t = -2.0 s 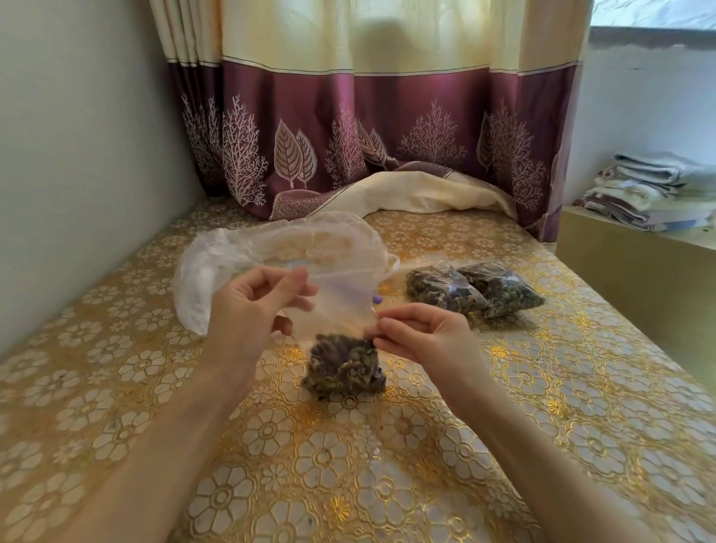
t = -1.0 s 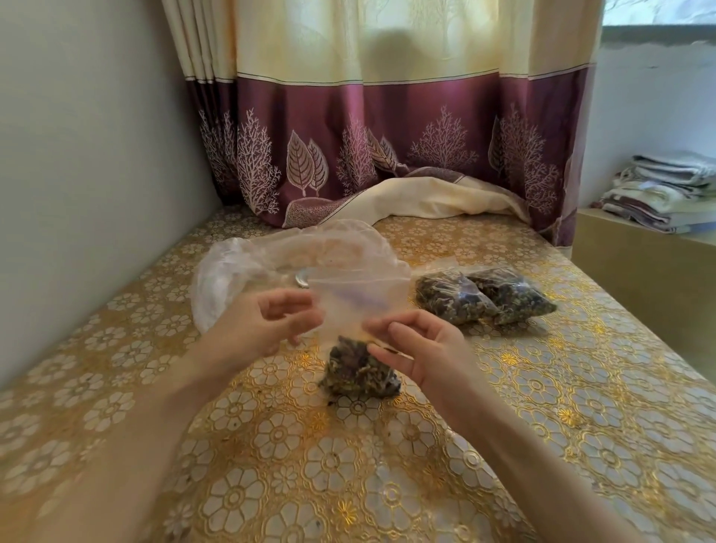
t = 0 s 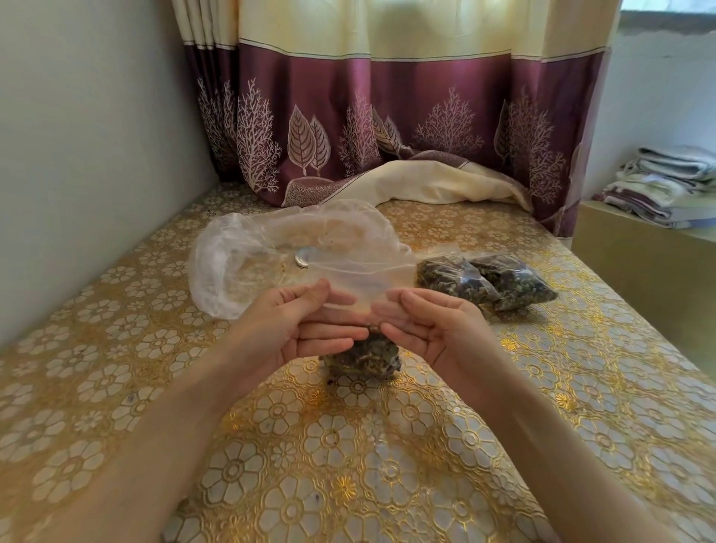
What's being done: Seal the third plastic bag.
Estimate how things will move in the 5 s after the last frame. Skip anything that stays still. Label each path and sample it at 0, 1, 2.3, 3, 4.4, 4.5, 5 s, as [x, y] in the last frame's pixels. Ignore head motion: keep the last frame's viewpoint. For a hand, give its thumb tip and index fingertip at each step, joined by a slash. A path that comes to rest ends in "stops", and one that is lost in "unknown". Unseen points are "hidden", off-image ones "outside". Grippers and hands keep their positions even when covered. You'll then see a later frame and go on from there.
clear zip bag of nuts: [361, 330] [361, 340] [365, 337] [363, 339] [362, 352] stops
left hand: [333, 284]/[359, 302] [332, 273]/[350, 280] [338, 271]/[353, 285] [355, 287]/[354, 286] [374, 307]/[372, 310] [374, 310]/[374, 312] [365, 311]/[360, 311]
right hand: [405, 299]/[382, 298] [406, 286]/[388, 295] [407, 283]/[404, 291] [396, 290]/[391, 298] [375, 307]/[373, 310] stops

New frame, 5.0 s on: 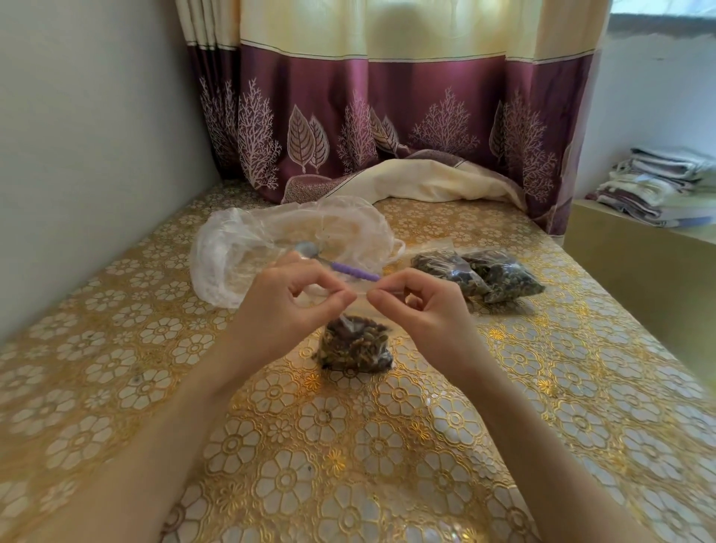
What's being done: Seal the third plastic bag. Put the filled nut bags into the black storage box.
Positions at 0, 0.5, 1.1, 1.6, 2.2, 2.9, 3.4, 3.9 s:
clear zip bag of nuts: [354, 338] [353, 324] [351, 319] [348, 314] outside hidden hidden hidden
clear zip bag of nuts: [450, 272] [450, 272] [432, 267] [451, 262] hidden hidden hidden hidden
left hand: [356, 298]/[352, 298] [324, 275]/[311, 276] [350, 313]/[341, 285] [345, 303]/[342, 299] [711, 246]/outside unknown
right hand: [367, 295]/[365, 298] [387, 280]/[384, 283] [409, 278]/[433, 247] [443, 277]/[453, 261] outside unknown

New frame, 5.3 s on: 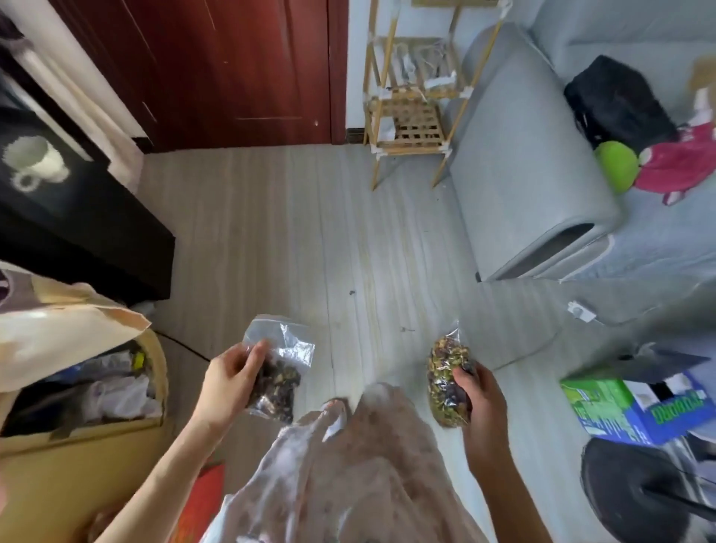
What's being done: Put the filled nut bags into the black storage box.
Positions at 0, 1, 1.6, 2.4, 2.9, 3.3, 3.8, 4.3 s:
clear zip bag of nuts: [276, 373] [354, 119] outside outside outside outside outside hidden
clear zip bag of nuts: [450, 380] [477, 100] outside outside outside outside outside hidden
left hand: [263, 340]/[250, 375] [342, 100]/[342, 117] outside outside outside outside [354, 0]/outside [429, 71]/[424, 64]
right hand: [452, 372]/[454, 358] [476, 98]/[477, 98] outside outside outside outside outside [374, 7]/[378, 10]

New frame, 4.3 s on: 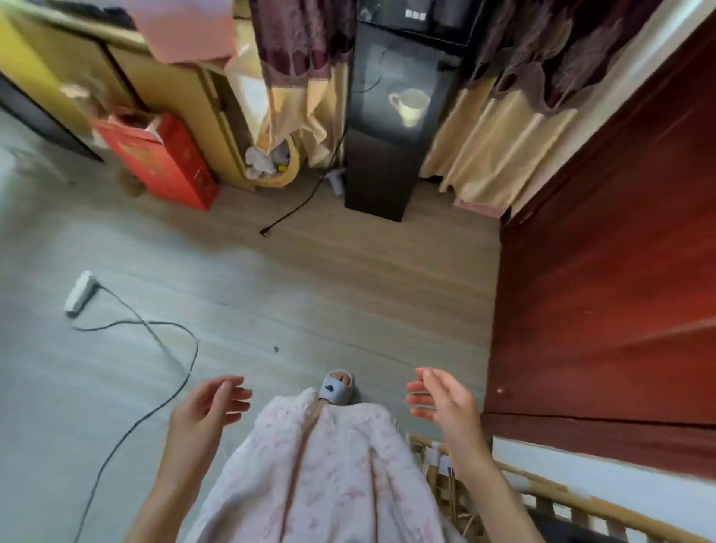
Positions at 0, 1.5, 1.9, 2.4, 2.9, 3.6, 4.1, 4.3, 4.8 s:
left hand: [227, 383]/[245, 381] outside outside outside outside outside outside outside outside
right hand: [423, 374]/[412, 377] [97, 146]/[90, 153] [26, 102]/[23, 109] outside outside outside outside outside outside

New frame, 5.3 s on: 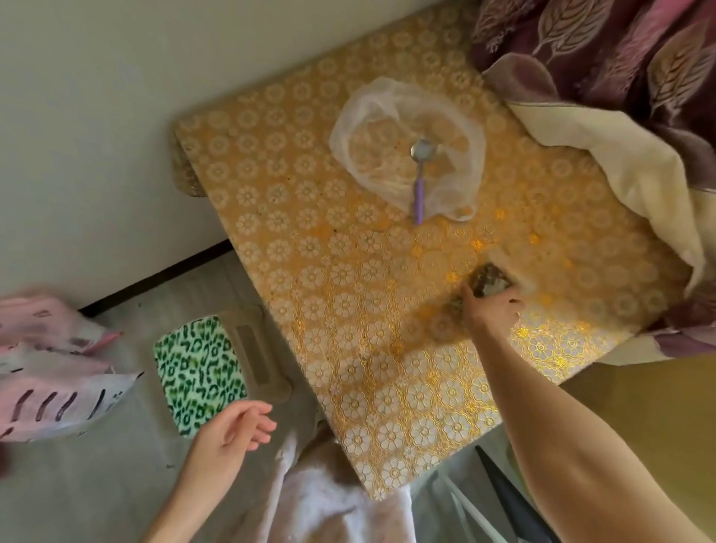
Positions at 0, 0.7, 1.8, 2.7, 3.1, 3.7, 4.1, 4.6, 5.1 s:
clear zip bag of nuts: [488, 282] [491, 487] outside outside hidden hidden hidden hidden hidden
left hand: [254, 416]/[270, 415] [316, 382]/[331, 390] outside outside outside unknown
right hand: [464, 287]/[515, 287] [490, 496]/[507, 487] outside outside unknown

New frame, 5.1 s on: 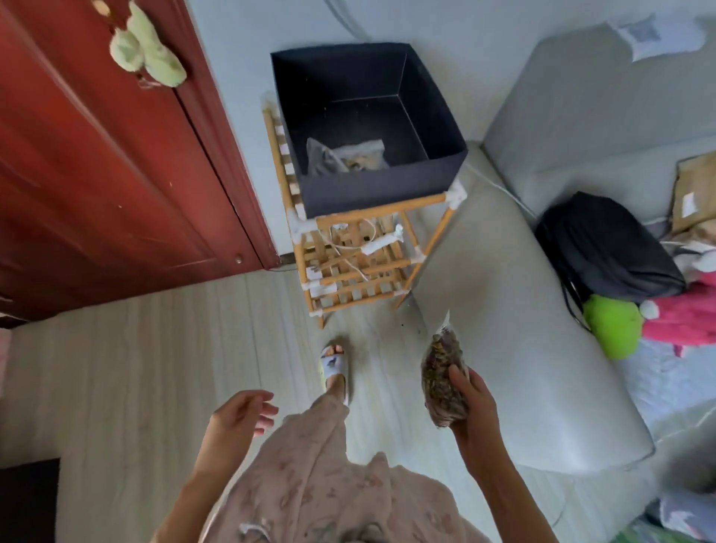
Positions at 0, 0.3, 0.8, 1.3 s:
clear zip bag of nuts: [443, 375] [450, 229] [417, 110] [401, 157]
left hand: [255, 400]/[273, 401] [263, 233]/[279, 232] [290, 128]/[278, 110] [287, 132]/[279, 112]
right hand: [446, 373]/[439, 363] [455, 218]/[448, 223] [408, 106]/[426, 97] [396, 153]/[404, 148]

